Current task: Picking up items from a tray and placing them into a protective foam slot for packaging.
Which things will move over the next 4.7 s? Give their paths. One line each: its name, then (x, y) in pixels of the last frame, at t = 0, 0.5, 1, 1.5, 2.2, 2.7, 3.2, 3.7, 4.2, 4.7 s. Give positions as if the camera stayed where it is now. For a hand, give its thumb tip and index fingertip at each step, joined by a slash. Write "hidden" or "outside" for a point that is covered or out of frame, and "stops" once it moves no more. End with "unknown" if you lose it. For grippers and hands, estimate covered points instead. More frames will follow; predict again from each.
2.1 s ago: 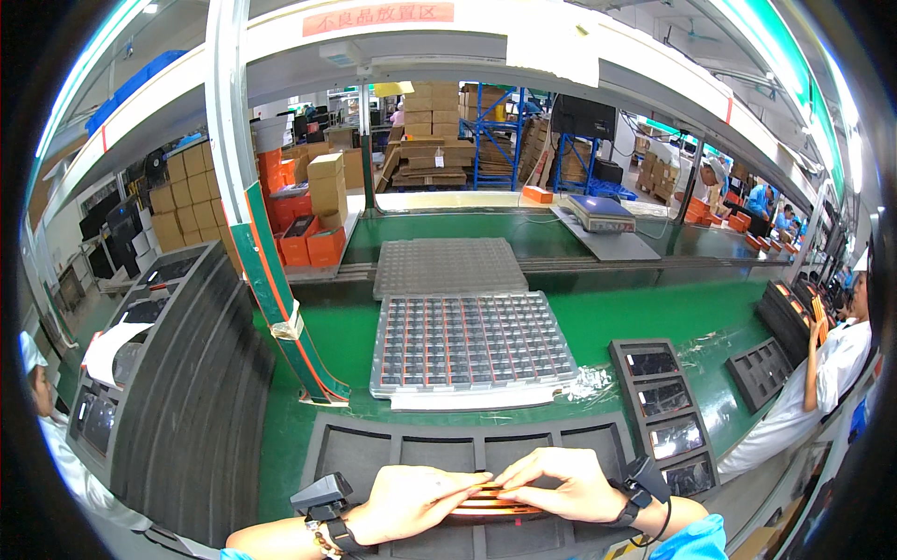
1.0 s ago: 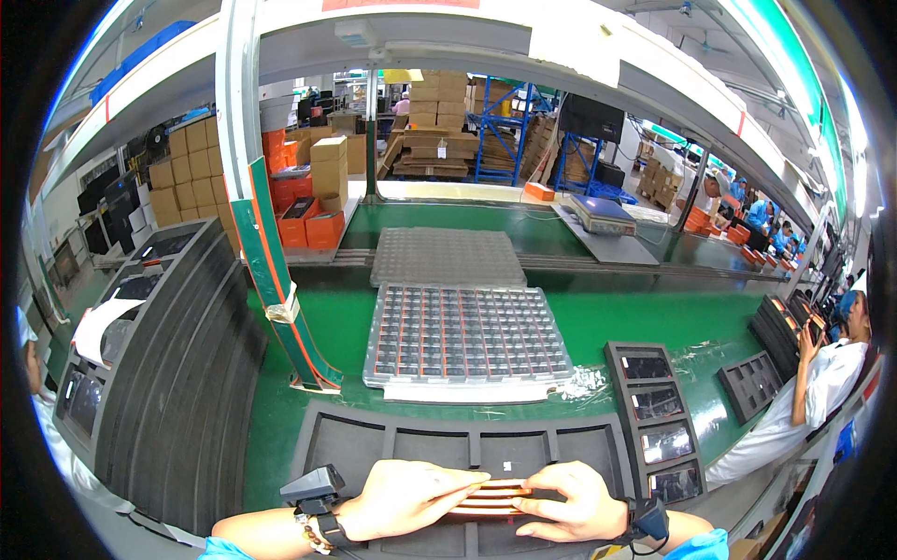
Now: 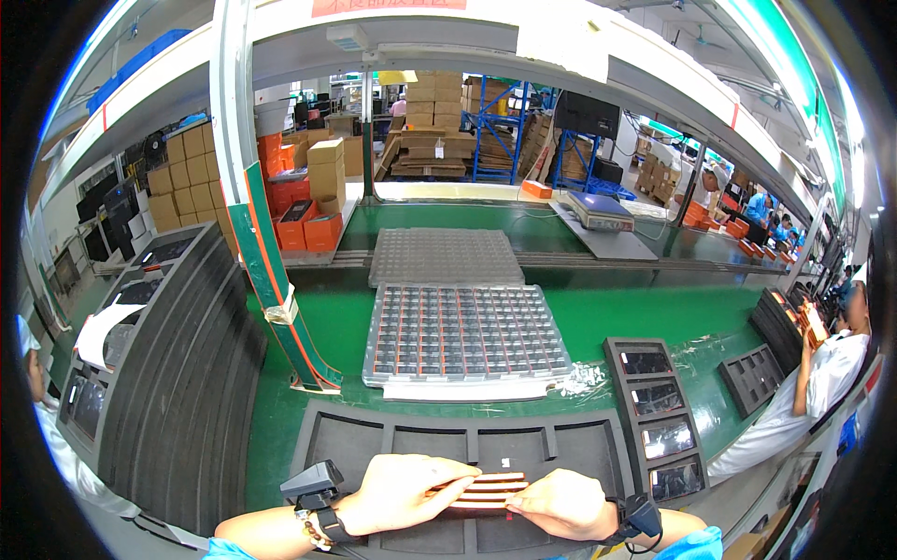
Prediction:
orange-edged smartphone: (479, 505) (481, 510) (481, 511) (480, 510) (479, 511) (478, 507) (479, 509) (478, 507) (484, 505) (472, 446)
orange-edged smartphone: (484, 486) (483, 490) (483, 491) (482, 492) (483, 493) (480, 489) (481, 491) (481, 489) (483, 485) (465, 482)
orange-edged smartphone: (486, 477) (485, 480) (485, 481) (485, 482) (486, 484) (483, 480) (484, 481) (483, 481) (484, 476) (456, 476)
left hand: (466, 483)/(474, 471) (467, 484)/(471, 472) (465, 485)/(469, 473) (467, 484)/(470, 473) (465, 486)/(471, 476) (465, 482)/(468, 471) (465, 484)/(469, 473) (466, 481)/(470, 472) (474, 512)/(469, 471) (483, 452)/(479, 438)
right hand: (515, 511)/(511, 504) (518, 511)/(523, 496) (516, 521)/(517, 514) (514, 526)/(514, 508) (514, 524)/(514, 517) (512, 520)/(510, 511) (520, 523)/(521, 513) (511, 523)/(511, 512) (542, 514)/(538, 506) (524, 454)/(509, 441)

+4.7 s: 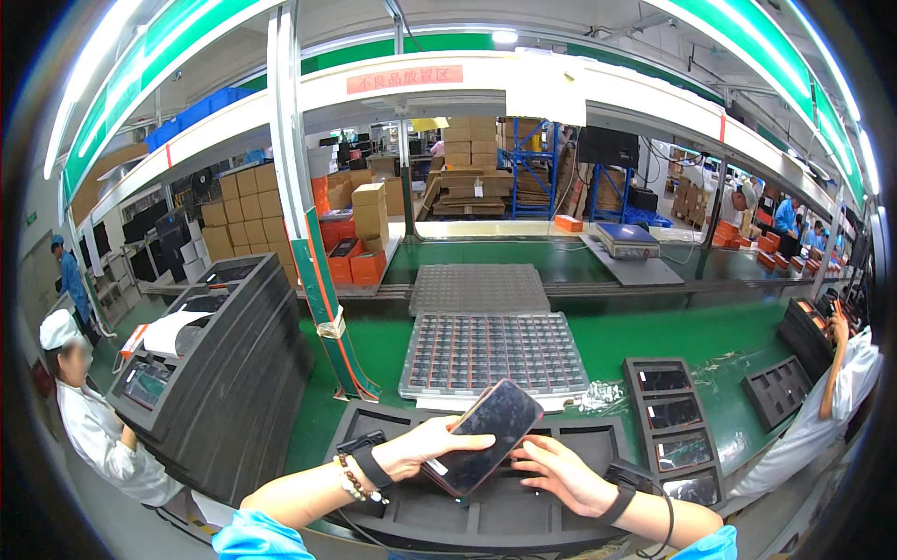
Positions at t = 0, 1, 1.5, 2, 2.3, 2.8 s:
orange-edged smartphone: (484, 437) (518, 482) (600, 480) (585, 483) (585, 484) (678, 516)
orange-edged smartphone: (496, 483) (505, 483) (512, 482) (512, 482) (514, 481) (648, 493)
orange-edged smartphone: (478, 475) (453, 471) (441, 479) (441, 479) (442, 473) (603, 459)
orange-edged smartphone: (470, 468) (427, 466) (359, 459) (369, 469) (366, 459) (546, 414)
black four-slot foam tray: (474, 476) (474, 476) (474, 476) (474, 476) (479, 476) (610, 463)
left hand: (491, 441)/(493, 435) (434, 472)/(438, 467) (350, 454)/(351, 438) (324, 475)/(312, 453) (333, 465)/(320, 483) (488, 404)/(503, 396)
right hand: (529, 447)/(520, 440) (527, 476)/(529, 459) (602, 477)/(609, 441) (619, 483)/(637, 431) (609, 489)/(619, 457) (687, 534)/(678, 526)

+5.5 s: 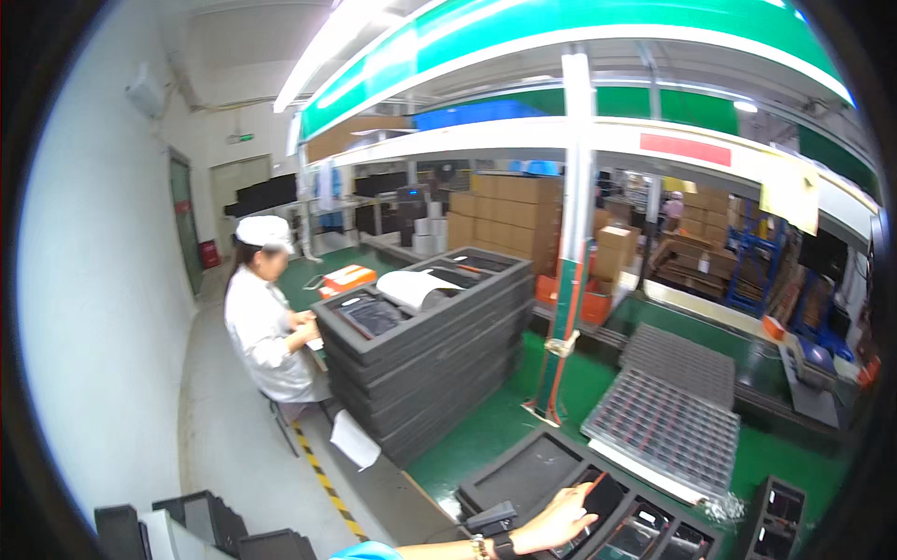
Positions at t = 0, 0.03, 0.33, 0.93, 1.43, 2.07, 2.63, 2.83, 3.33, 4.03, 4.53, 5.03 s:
stack of orange-edged smartphones: (600, 504) (600, 504) (600, 504) (585, 499) (584, 497) (583, 486) (586, 488) (588, 489) (589, 496) (588, 497) (579, 490) (605, 489)
left hand: (594, 511)/(594, 482) (597, 514)/(599, 483) (596, 500)/(596, 466) (593, 487)/(599, 469) (599, 507)/(614, 471) (592, 521)/(602, 510) (593, 517)/(602, 507) (597, 511)/(604, 498) (592, 526)/(599, 505) (595, 520)/(595, 502) (577, 501)/(577, 486) (589, 517)/(583, 488)
right hand: outside outside outside/(658, 551) (624, 549)/(656, 534) (629, 550)/(654, 534) outside/(657, 535) (633, 549)/(649, 531) (639, 540)/(649, 525) (644, 558)/(658, 537) outside/(708, 540) (659, 536)/(688, 516) (581, 527)/(622, 508)

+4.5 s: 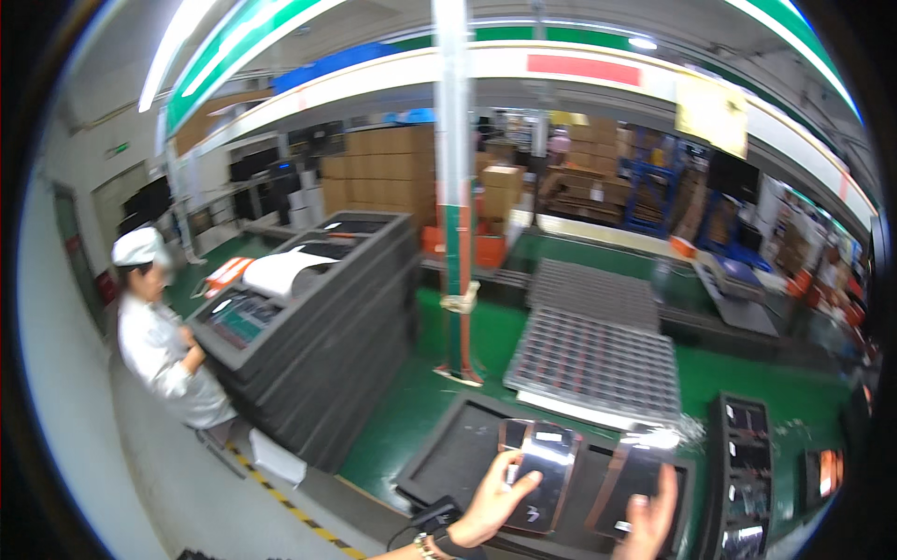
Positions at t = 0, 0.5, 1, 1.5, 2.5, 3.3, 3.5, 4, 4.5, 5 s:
stack of orange-edged smartphones: (540, 476) (551, 472) (607, 500) (589, 499) (603, 486) hidden hidden hidden hidden hidden
left hand: (537, 475)/(532, 457) (556, 489)/(539, 460) (584, 524)/(620, 495) (574, 516)/(591, 473) (575, 518)/(607, 485) (593, 522)/(618, 492) (590, 521)/(616, 491) (590, 522)/(618, 489) (596, 514)/(617, 488) (597, 511)/(614, 488)
right hand: (640, 496)/(663, 468) (551, 502)/(589, 473) (657, 487)/(650, 463) (639, 490)/(635, 478) (608, 371)/(607, 364) (624, 368)/(622, 366) (622, 364)/(620, 363) (624, 362)/(622, 361) (625, 351)/(626, 351) (622, 352)/(622, 349)

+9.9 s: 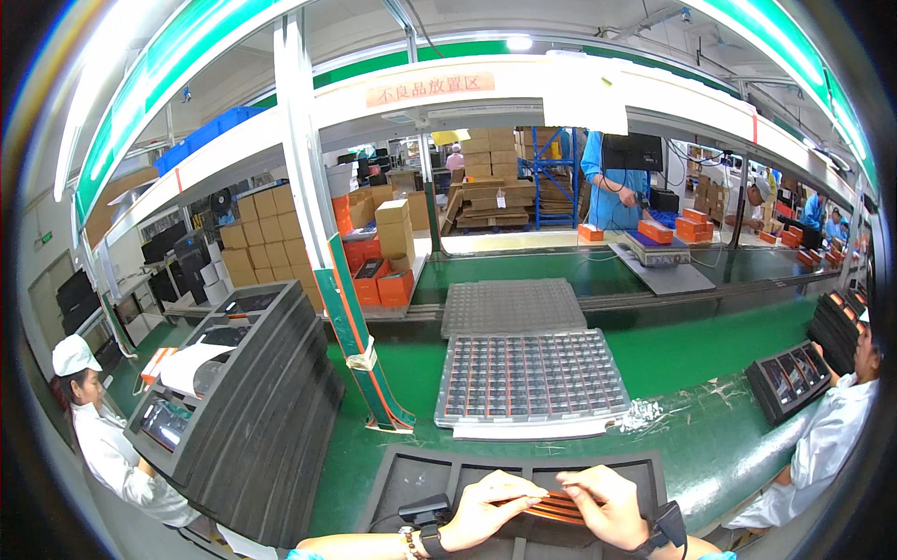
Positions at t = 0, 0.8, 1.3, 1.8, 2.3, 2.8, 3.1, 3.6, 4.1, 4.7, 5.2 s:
stack of orange-edged smartphones: (549, 510) (556, 518) (558, 517) (558, 516) (547, 517) (561, 517) (556, 514) (558, 514) (544, 517) (558, 521) (563, 523)
right hand: (569, 494)/(565, 477) (587, 506)/(590, 500) (590, 509)/(595, 499) (589, 534)/(592, 508) (549, 507)/(549, 495) (604, 504)/(606, 499) (597, 508)/(600, 505) (604, 522)/(606, 517) (551, 512)/(552, 497) (583, 505)/(589, 504) (606, 508)/(617, 498)

